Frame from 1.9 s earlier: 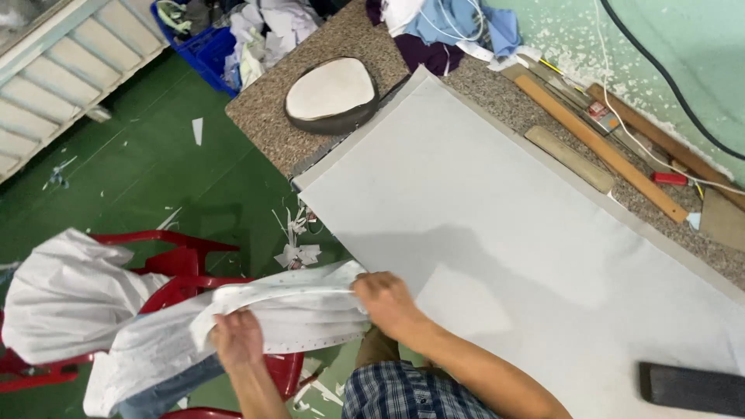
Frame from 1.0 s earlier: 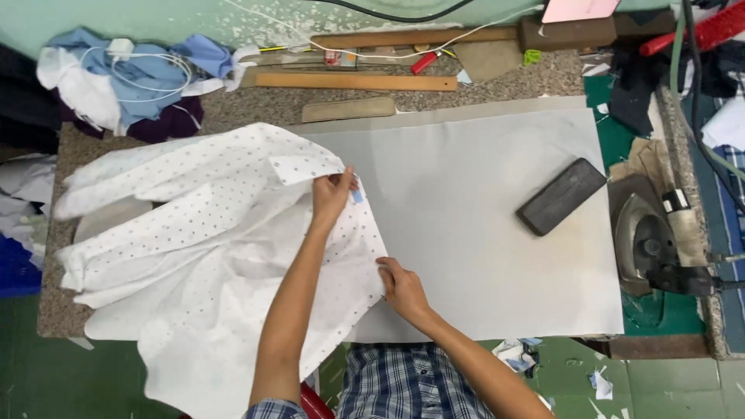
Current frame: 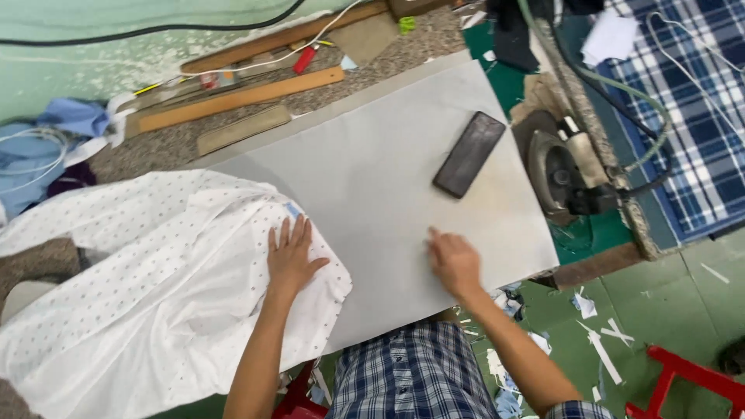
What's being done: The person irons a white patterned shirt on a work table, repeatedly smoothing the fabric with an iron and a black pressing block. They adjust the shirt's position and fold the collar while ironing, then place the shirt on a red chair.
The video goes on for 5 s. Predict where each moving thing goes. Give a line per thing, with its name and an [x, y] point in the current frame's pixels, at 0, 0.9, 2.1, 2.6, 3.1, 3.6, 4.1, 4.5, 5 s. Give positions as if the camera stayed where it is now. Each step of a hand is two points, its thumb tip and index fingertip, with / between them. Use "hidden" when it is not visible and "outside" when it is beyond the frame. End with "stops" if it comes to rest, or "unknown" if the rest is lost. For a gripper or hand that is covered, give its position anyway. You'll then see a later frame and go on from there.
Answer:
white patterned shirt: [175, 285] [155, 303] [119, 296] [169, 364] [169, 364] [169, 364] [169, 364] [200, 327] [175, 300]
steam iron: [561, 177] [485, 237] [327, 251] [345, 248] [346, 247] [344, 254] [346, 259] stops
left hand: [329, 258]/[308, 224] [331, 259]/[308, 223] [278, 229]/[267, 203] [339, 403]/[357, 392] outside [318, 377]/[341, 367] [263, 394]/[284, 383] outside [477, 349]/[466, 341]
right hand: [432, 246]/[432, 235] [483, 229]/[497, 197] [312, 236]/[336, 234] [322, 228]/[336, 217] [319, 225]/[338, 217] [324, 230]/[342, 225] [327, 236]/[345, 232] [319, 238]/[339, 230] [318, 252]/[333, 233]

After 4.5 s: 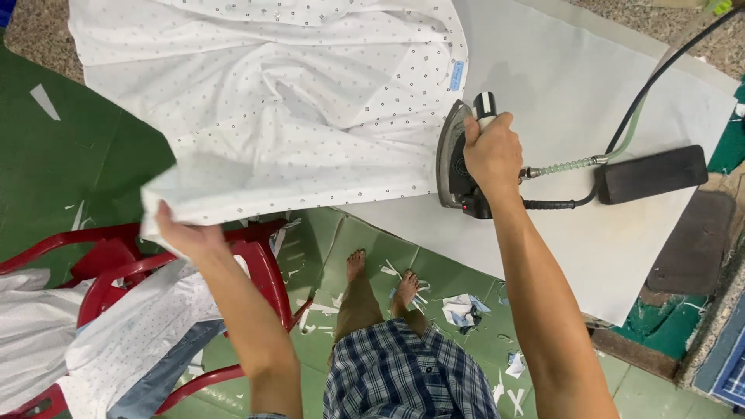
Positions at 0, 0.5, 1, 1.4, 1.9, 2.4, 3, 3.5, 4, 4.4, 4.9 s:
white patterned shirt: [285, 99] [268, 58] stops
steam iron: [466, 159] [463, 159] [459, 161] [459, 159] [463, 163] [466, 153] [462, 154] [462, 153] [463, 153] [464, 155] [582, 156]
black pressing block: [652, 175] [652, 175] [636, 176] [593, 254] [427, 274] [358, 211] [384, 196] [382, 195] [383, 195] [380, 207] [458, 149]
left hand: [159, 197]/[167, 185] [526, 330]/[517, 315] [624, 231]/[641, 192] [589, 286]/[587, 245] [415, 292]/[439, 264] [339, 204]/[371, 191] [389, 206]/[400, 188] [392, 206]/[402, 185] [391, 208]/[401, 187] [377, 187]/[394, 191] [484, 158]/[473, 122]
right hand: [473, 120]/[492, 131] [472, 130]/[489, 128] [467, 129]/[481, 128] [469, 126]/[485, 127] [467, 119]/[485, 140] [473, 116]/[490, 132] [471, 117]/[491, 133] [469, 117]/[490, 133] [469, 116]/[488, 131] [474, 119]/[487, 131] [604, 120]/[630, 129]

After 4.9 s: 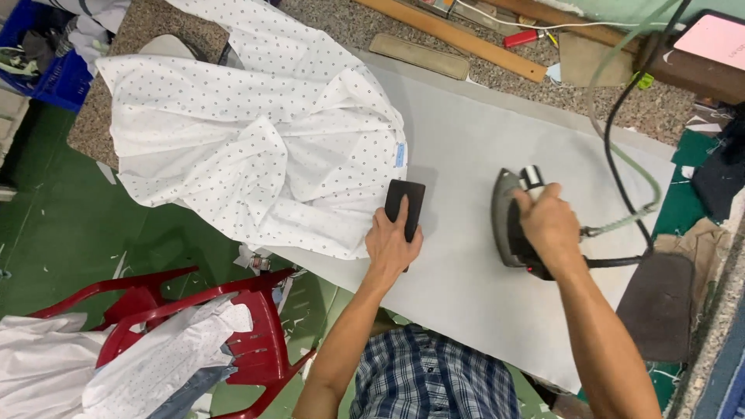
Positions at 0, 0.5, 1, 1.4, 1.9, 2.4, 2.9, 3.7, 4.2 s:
white patterned shirt: [256, 140] [256, 140] [255, 138] [259, 136] [270, 129] [273, 140] [270, 132] [267, 132] [267, 142]
steam iron: [521, 221] [583, 211] stops
black pressing block: [403, 218] [409, 208] [403, 212] [408, 206] [408, 202] [407, 204] [407, 204] [408, 204] [467, 173]
left hand: [418, 227]/[406, 197] [425, 213]/[411, 187] [368, 149]/[377, 132] [399, 115]/[396, 117] [428, 114]/[427, 113] [334, 149]/[327, 145] [389, 147]/[394, 131] [419, 138]/[432, 113] [375, 182]/[370, 143]
right hand: [519, 194]/[549, 200] [565, 243]/[611, 211] [407, 206]/[429, 184] [392, 184]/[414, 171] [394, 180]/[414, 166] [396, 181]/[415, 168] [394, 181]/[415, 169] [395, 181]/[416, 170] [449, 153]/[472, 136]

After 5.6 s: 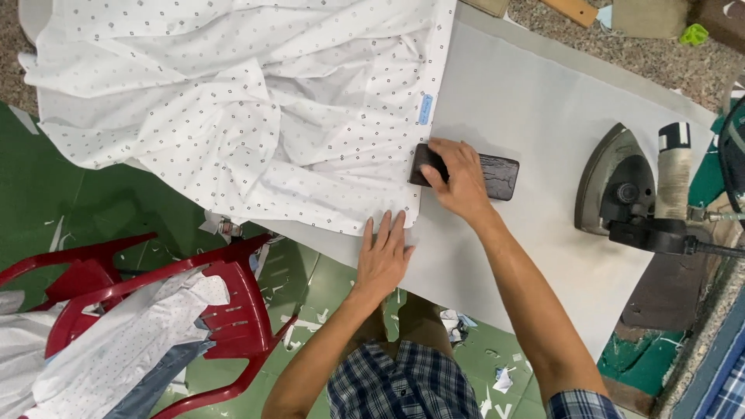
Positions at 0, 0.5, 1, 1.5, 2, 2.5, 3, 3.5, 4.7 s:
white patterned shirt: [244, 111] [240, 97] [248, 95] [246, 84] [247, 93] [248, 99] [243, 99] stops
black pressing block: [466, 171] [462, 190] [464, 169] [460, 164] [460, 164] [458, 184] [460, 182] [465, 166] [467, 164]
left hand: [411, 246]/[403, 226] [404, 218]/[407, 215] [405, 218]/[407, 214] [405, 219]/[407, 216] [404, 220]/[407, 215] [406, 219]/[407, 216] [406, 218]/[407, 216] [416, 223]/[409, 209] [406, 219]/[408, 214]
right hand: [422, 167]/[427, 144] [420, 173]/[421, 170] [423, 148]/[424, 149] [420, 144]/[423, 143] [419, 146]/[421, 143] [418, 168]/[418, 164] [419, 167]/[419, 164] [423, 147]/[425, 146] [426, 146]/[428, 147]

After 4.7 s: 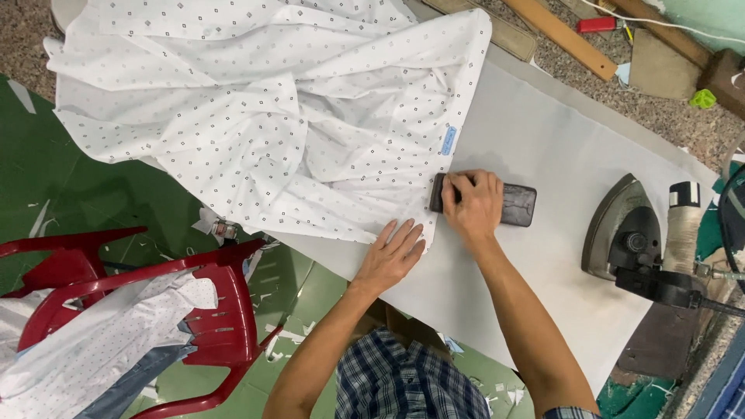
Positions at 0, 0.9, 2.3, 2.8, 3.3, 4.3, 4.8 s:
white patterned shirt: [274, 116] [281, 118] [290, 7] outside [296, 59] [308, 124] [335, 124]
black pressing block: [483, 199] [480, 196] [480, 195] [539, 89] stops
left hand: [421, 247]/[423, 243] [421, 245]/[424, 242] [435, 179]/[441, 185] [421, 67]/[421, 68] [243, 197]/[243, 194] [427, 215]/[392, 220] [423, 205]/[402, 219]
right hand: [448, 179]/[450, 179] [448, 174]/[449, 173] [447, 164]/[451, 164] [440, 142]/[451, 127] [434, 160]/[437, 153] [407, 266]/[411, 263] [636, 279]/[699, 272]

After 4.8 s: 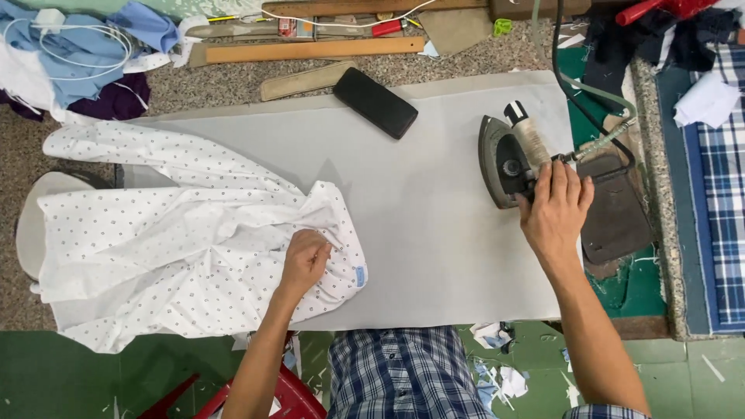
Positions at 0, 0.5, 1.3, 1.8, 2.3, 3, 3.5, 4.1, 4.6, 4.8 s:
white patterned shirt: [209, 239] [201, 240] [178, 221] [199, 212] [195, 240] [202, 243] [204, 236] stops
steam iron: [514, 161] [513, 168] [392, 244] [387, 235] [384, 230] [379, 238] [380, 203] [374, 214] [375, 204] [379, 207]
black pressing block: [375, 102] [375, 102] [375, 102] [397, 109] [437, 122] [437, 122] [437, 122] [426, 120] [267, 143] [229, 200]
left hand: [330, 242]/[324, 261] [348, 223]/[341, 192] [364, 202]/[362, 185] [414, 137]/[399, 102] [311, 205]/[299, 186] [359, 177]/[353, 161] [369, 129]/[365, 117] [416, 142]/[444, 110] [262, 147]/[289, 137] [220, 202]/[267, 198]
right hand: [521, 195]/[546, 166] [506, 145]/[514, 139] [365, 237]/[385, 234] [362, 222]/[378, 222] [359, 217]/[377, 216] [358, 222]/[380, 218] [367, 175]/[383, 186] [364, 182]/[381, 195] [360, 176]/[380, 186] [365, 178]/[384, 188]

